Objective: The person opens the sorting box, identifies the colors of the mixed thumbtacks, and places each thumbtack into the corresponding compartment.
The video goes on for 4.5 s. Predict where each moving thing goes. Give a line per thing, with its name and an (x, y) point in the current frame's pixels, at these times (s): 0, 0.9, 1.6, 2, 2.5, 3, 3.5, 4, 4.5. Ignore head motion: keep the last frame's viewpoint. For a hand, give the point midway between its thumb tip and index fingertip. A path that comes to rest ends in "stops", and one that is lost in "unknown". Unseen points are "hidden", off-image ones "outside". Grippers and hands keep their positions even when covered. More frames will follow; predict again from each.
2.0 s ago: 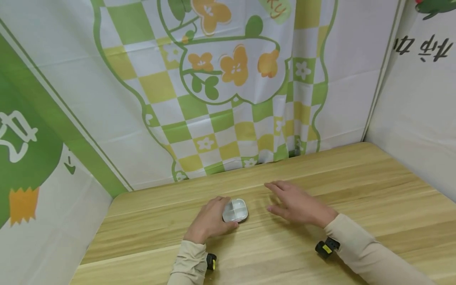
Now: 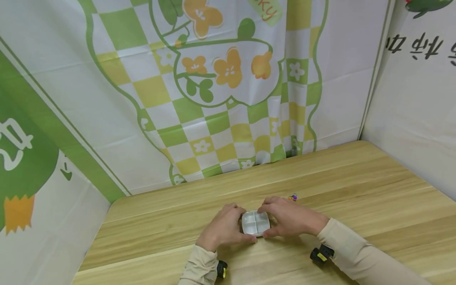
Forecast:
right hand: (254, 221) (255, 222) (254, 220) (254, 216) (254, 214) (253, 210) (254, 208) (255, 206) (257, 205)

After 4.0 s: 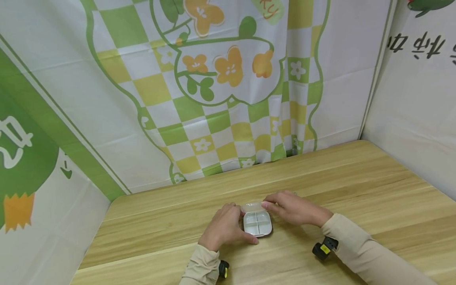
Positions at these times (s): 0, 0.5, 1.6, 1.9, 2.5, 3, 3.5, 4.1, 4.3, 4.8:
right hand: (256, 205) (257, 204) (259, 202) (259, 201) (259, 202) (259, 200) (259, 200) (262, 195) (264, 193) (270, 190)

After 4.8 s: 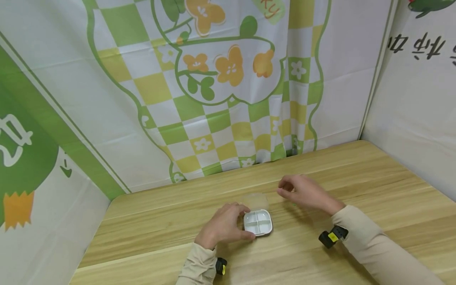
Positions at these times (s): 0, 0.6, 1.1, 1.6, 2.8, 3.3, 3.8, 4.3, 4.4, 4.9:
right hand: (270, 189) (282, 189) (288, 197) (287, 202) (285, 200) (278, 196) (273, 197) (262, 199) (260, 199) (256, 202)

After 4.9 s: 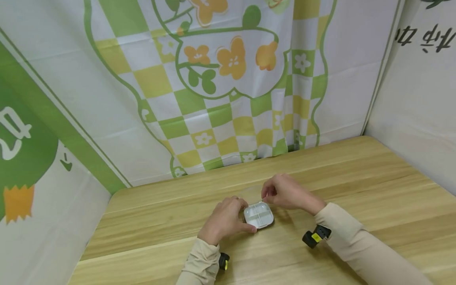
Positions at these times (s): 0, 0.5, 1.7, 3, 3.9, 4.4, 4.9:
right hand: (257, 198) (257, 202) (257, 204) (264, 198) (284, 187) (287, 190) (289, 191)

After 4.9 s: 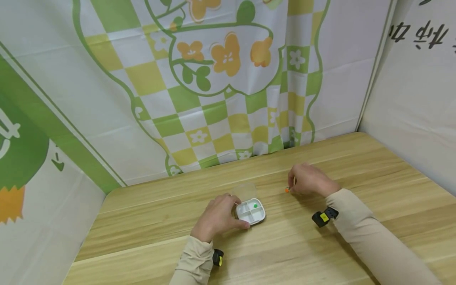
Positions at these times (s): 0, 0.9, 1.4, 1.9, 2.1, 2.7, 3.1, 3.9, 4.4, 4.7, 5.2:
right hand: (284, 188) (284, 190) (284, 189) (284, 188) (283, 188) (279, 187) (275, 186) (266, 191) (263, 194) (261, 196) (257, 202)

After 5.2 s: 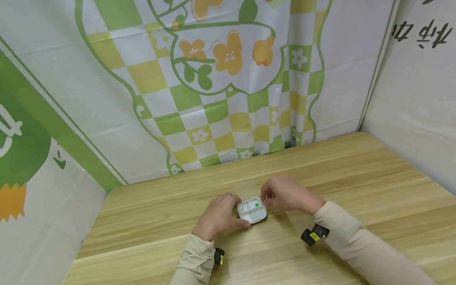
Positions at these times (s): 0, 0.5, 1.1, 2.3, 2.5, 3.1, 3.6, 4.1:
right hand: (258, 202) (254, 207) (255, 210) (255, 209) (257, 207) (263, 198) (272, 190) (281, 189)

